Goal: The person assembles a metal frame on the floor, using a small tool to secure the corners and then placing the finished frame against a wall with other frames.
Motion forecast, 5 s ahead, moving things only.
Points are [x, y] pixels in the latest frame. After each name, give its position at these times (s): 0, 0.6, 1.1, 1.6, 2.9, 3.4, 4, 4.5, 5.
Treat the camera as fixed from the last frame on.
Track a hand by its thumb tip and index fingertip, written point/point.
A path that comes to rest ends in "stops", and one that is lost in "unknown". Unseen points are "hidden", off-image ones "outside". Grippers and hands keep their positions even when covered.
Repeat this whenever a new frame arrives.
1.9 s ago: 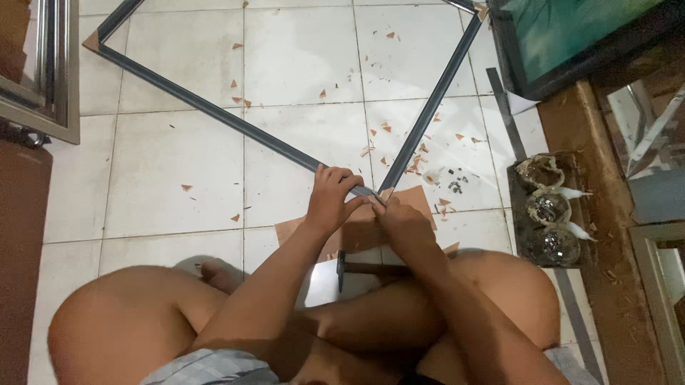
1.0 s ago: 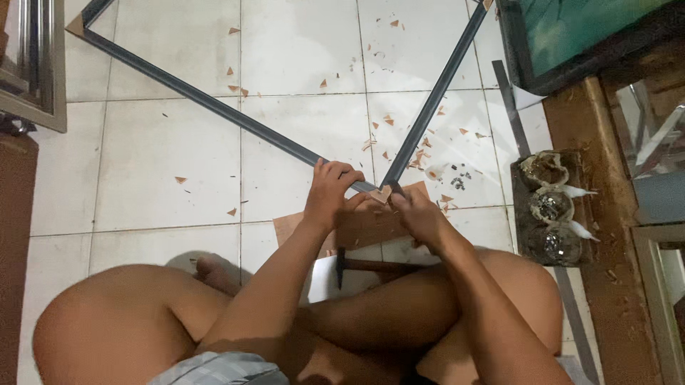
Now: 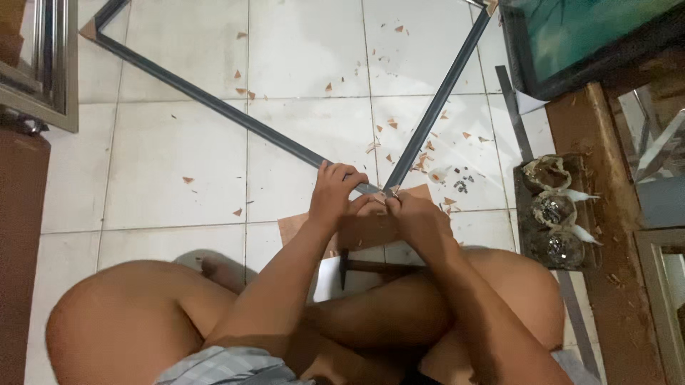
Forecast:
large rectangular picture frame: [241, 119] [247, 119] [286, 118] [309, 132] [394, 112] [391, 123] [247, 149] [246, 155] [251, 156]
utility knife: [391, 195] [423, 197] [463, 167] [419, 178] [372, 213] [375, 225] [383, 211] [403, 186] [398, 214]
thin brown plywood sheet: [359, 225] [359, 225] [359, 225] [359, 225] [348, 228] [344, 233] [352, 231] stops
left hand: [370, 193]/[365, 178] [311, 180]/[309, 137] [300, 135]/[284, 114] [404, 115]/[375, 113] [280, 230]/[286, 215] [288, 250]/[294, 230] [357, 195]/[355, 187] [355, 196]/[356, 191] [364, 201]/[363, 192]
right hand: [394, 194]/[399, 206] [417, 192]/[421, 203] [441, 166]/[430, 184] [410, 174]/[401, 176] [367, 230]/[371, 206] [362, 248]/[372, 220] [385, 222]/[384, 208] [387, 185]/[397, 200] [381, 198]/[386, 225]

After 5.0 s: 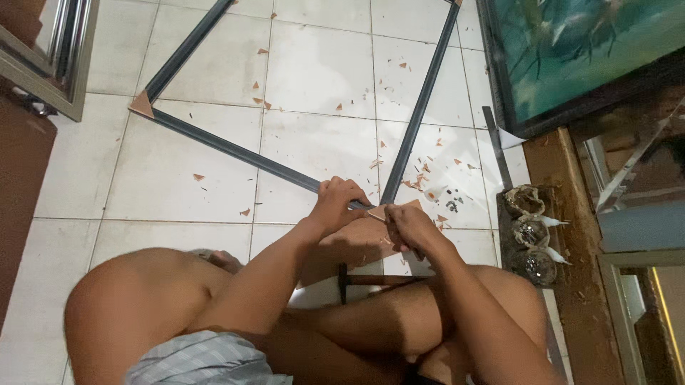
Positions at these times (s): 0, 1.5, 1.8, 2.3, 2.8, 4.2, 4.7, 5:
utility knife: [398, 227] [379, 215] [378, 216] [389, 221] [399, 205] [387, 219] [417, 205] [413, 207]
right hand: [385, 210]/[386, 237] [377, 221]/[391, 226] [377, 220]/[390, 225] [385, 227]/[399, 233] [402, 206]/[403, 214] [387, 234]/[391, 230] [415, 210]/[417, 223] [411, 209]/[411, 219]

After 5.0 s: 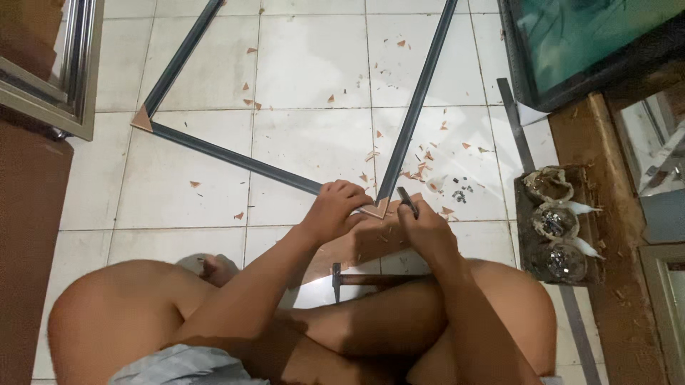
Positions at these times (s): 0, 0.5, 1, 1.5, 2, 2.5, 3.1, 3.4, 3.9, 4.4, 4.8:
large rectangular picture frame: [257, 167] [256, 167] [280, 159] [388, 131] [236, 112] [238, 113] [236, 128] [232, 123] stops
utility knife: [407, 201] [410, 201] [478, 186] [379, 197] [382, 194] [384, 206] [392, 203] [375, 215] [374, 228] [373, 224] [381, 222]
left hand: [367, 217]/[371, 203] [324, 208]/[321, 182] [267, 168]/[241, 151] [357, 157]/[340, 161] [360, 158]/[358, 143] [345, 198]/[346, 185] [348, 204]/[349, 199] [349, 205]/[347, 195] [351, 211]/[348, 199] stops
right hand: [403, 203]/[407, 213] [394, 214]/[404, 215] [454, 184]/[449, 191] [370, 195]/[355, 203] [384, 174]/[376, 172] [371, 231]/[383, 216] [385, 205]/[395, 211] [364, 217]/[367, 233] [360, 220]/[372, 240] [360, 223]/[366, 246] [365, 222]/[375, 239]

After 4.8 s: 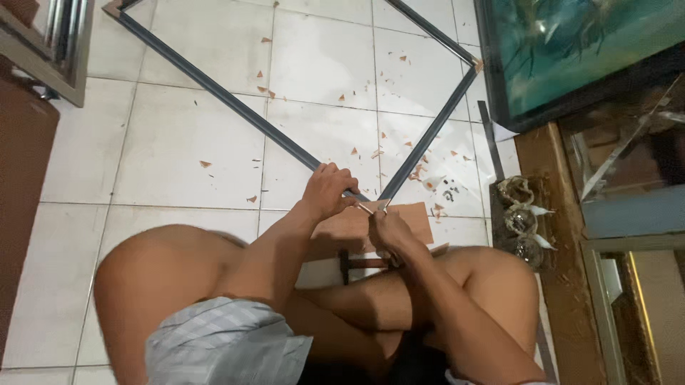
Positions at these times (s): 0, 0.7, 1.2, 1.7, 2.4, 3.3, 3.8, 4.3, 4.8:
large rectangular picture frame: [244, 111] [248, 115] [254, 121] [256, 125] stops
utility knife: [383, 216] [372, 208] [378, 215] [391, 223] [380, 196] [398, 209] [389, 211] [394, 209] [382, 218]
left hand: [354, 204]/[352, 195] [363, 207]/[357, 194] [363, 207]/[360, 197] [368, 207]/[365, 196] [365, 210]/[361, 198] [370, 219]/[370, 206] stops
right hand: [371, 215]/[375, 232] [370, 215]/[381, 220] [375, 219]/[386, 227] [393, 226]/[401, 226] [382, 211]/[385, 214] [399, 212]/[408, 213] [390, 212]/[390, 222] [392, 217]/[398, 222] [384, 220]/[393, 234]

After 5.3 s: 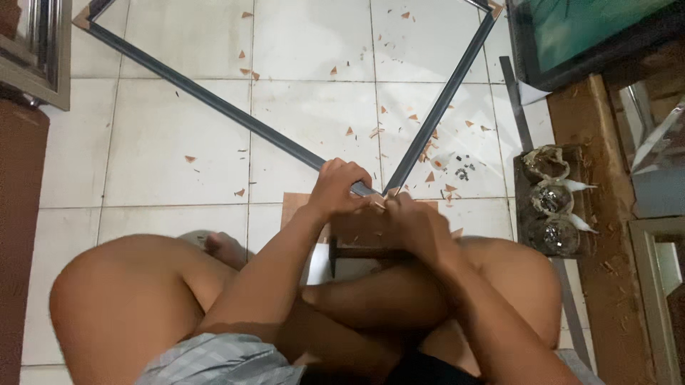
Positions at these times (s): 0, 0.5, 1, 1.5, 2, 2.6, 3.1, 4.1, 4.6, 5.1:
large rectangular picture frame: [236, 114] [237, 111] [238, 113] [245, 116] [250, 126] [233, 103] outside hidden hidden hidden
utility knife: [390, 200] [378, 198] [426, 209] [411, 190] [412, 212] hidden hidden hidden hidden hidden
left hand: [373, 201]/[369, 186] [376, 201]/[364, 185] [374, 204]/[368, 188] [383, 192]/[376, 195] [323, 190]/[314, 207] [281, 188]/[281, 169] outside outside outside unknown
right hand: [393, 200]/[403, 207] [382, 216]/[392, 216] [412, 208]/[422, 219] [411, 190]/[416, 202] [421, 223]/[432, 223] [356, 156]/[358, 147] [331, 68]/[330, 80] outside unknown

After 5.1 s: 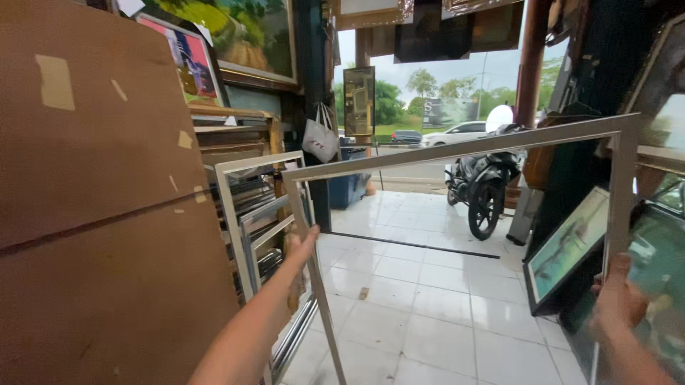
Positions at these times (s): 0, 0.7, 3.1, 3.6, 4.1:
large rectangular picture frame: [460, 148] [280, 165] [227, 171] stops
left hand: [315, 226]/[290, 225] [209, 233]/[209, 243] unknown
right hand: [619, 252]/[595, 276] [257, 234]/[269, 233] unknown

